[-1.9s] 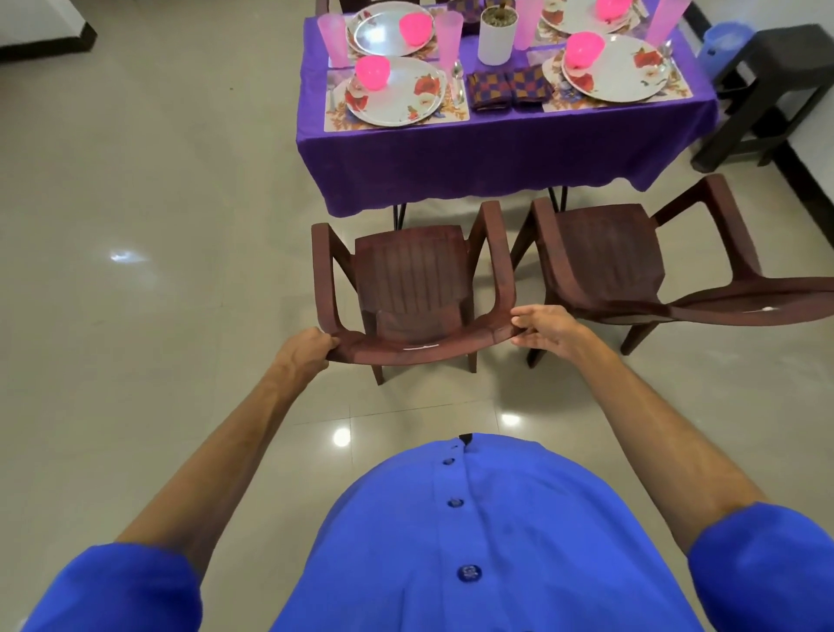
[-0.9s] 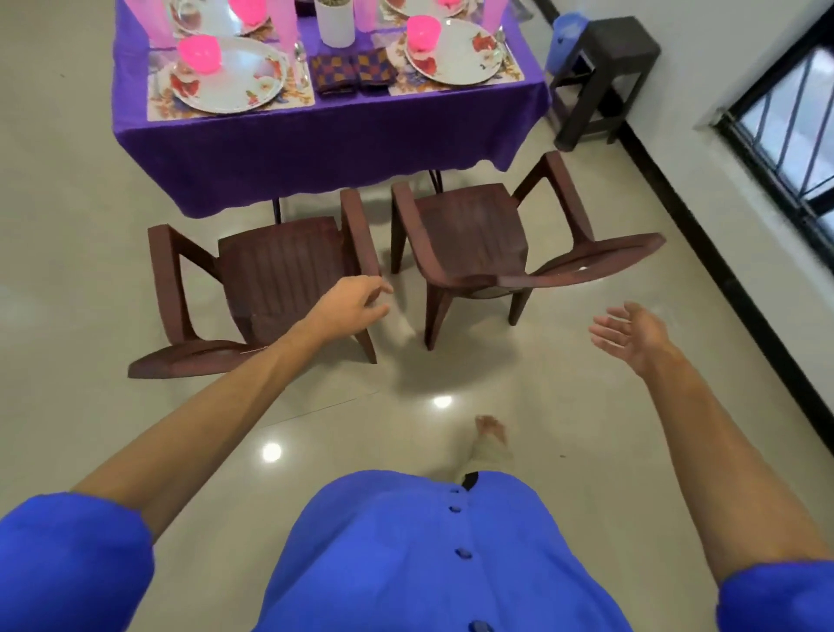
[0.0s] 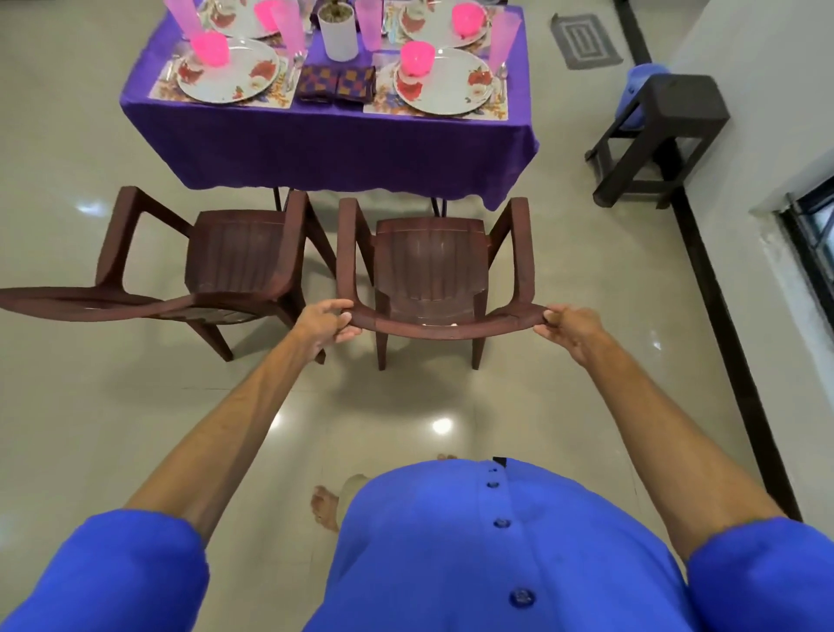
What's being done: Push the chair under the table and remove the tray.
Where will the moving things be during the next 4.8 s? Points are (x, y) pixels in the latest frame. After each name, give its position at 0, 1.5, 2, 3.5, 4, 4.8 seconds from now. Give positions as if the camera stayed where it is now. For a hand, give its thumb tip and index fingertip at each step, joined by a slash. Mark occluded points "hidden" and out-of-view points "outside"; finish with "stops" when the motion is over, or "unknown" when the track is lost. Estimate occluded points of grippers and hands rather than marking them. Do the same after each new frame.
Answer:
left hand: (348, 319)/(352, 308) (326, 323)/(332, 310) (342, 317)/(338, 310) (138, 327)/(133, 344) (29, 308)/(27, 304) (22, 309)/(25, 298)
right hand: (546, 322)/(544, 313) (548, 318)/(538, 307) (546, 317)/(539, 306) (441, 256)/(438, 249) (220, 278)/(244, 284) (172, 305)/(183, 297)

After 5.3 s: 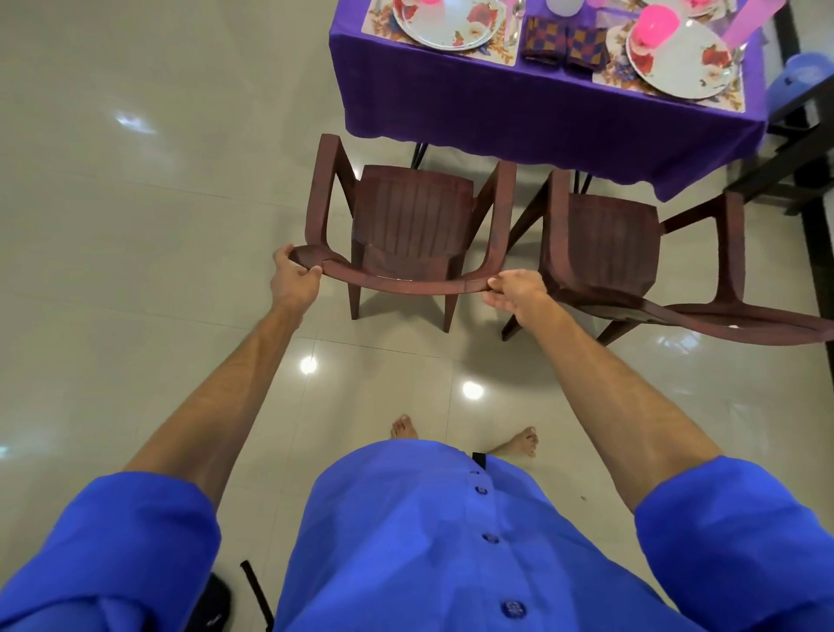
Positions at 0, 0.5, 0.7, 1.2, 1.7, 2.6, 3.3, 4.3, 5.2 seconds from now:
maroon plastic armchair: (410, 237) (412, 237) (430, 243) (430, 243) (430, 243) (430, 243) hidden hidden hidden
left hand: (314, 267)/(287, 248) (311, 264)/(290, 256) (291, 259)/(286, 256) (191, 199)/(194, 200) (114, 76)/(121, 76) outside outside outside outside
right hand: (492, 283)/(491, 282) (484, 261)/(487, 264) (425, 261)/(437, 269) (293, 199)/(304, 209) (215, 77)/(229, 87) outside outside outside outside

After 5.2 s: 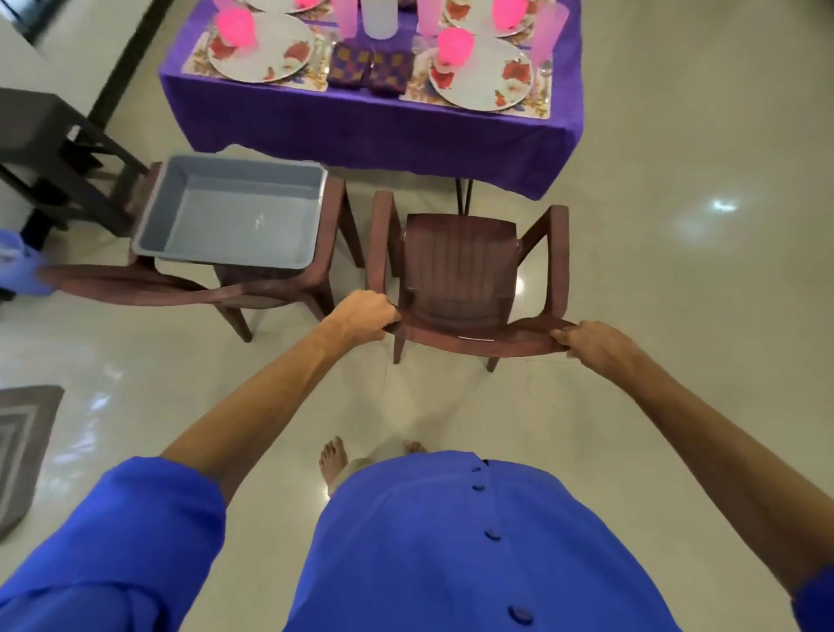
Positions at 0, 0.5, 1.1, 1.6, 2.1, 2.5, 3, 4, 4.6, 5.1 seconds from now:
maroon plastic armchair: (248, 271) (248, 271) (248, 271) (248, 271) (248, 265) (253, 274) (261, 280) (308, 298) stops
gray plastic tray: (235, 211) (235, 211) (235, 211) (235, 211) (235, 211) (235, 211) (235, 211) (235, 211) (219, 195) (25, 61)
left hand: (383, 326)/(391, 320) (388, 327)/(394, 318) (259, 307)/(271, 291) (48, 334)/(54, 297) outside/(30, 266) (24, 282)/(39, 278) (12, 287)/(28, 283) outside outside outside
right hand: (573, 345)/(559, 331) (585, 352)/(573, 343) (517, 335)/(507, 331) (291, 292)/(296, 285) (210, 290)/(218, 294) (212, 296)/(218, 300) (216, 310)/(218, 309) (190, 251)/(208, 283) (190, 236)/(193, 235) outside

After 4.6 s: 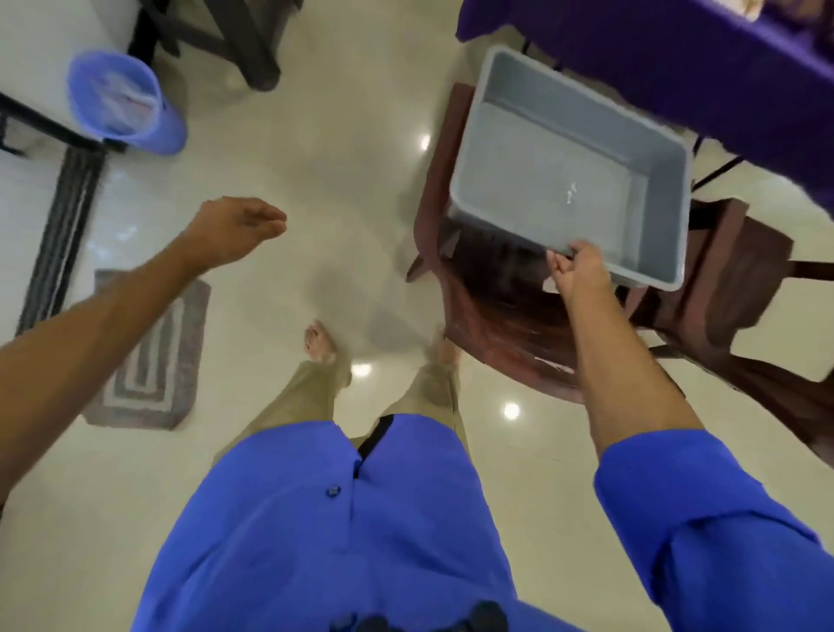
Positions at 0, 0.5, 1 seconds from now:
gray plastic tray: (571, 169) outside outside
left hand: (283, 228)/(281, 224) outside outside
right hand: (568, 250)/(569, 248) (492, 43)/(502, 44) outside

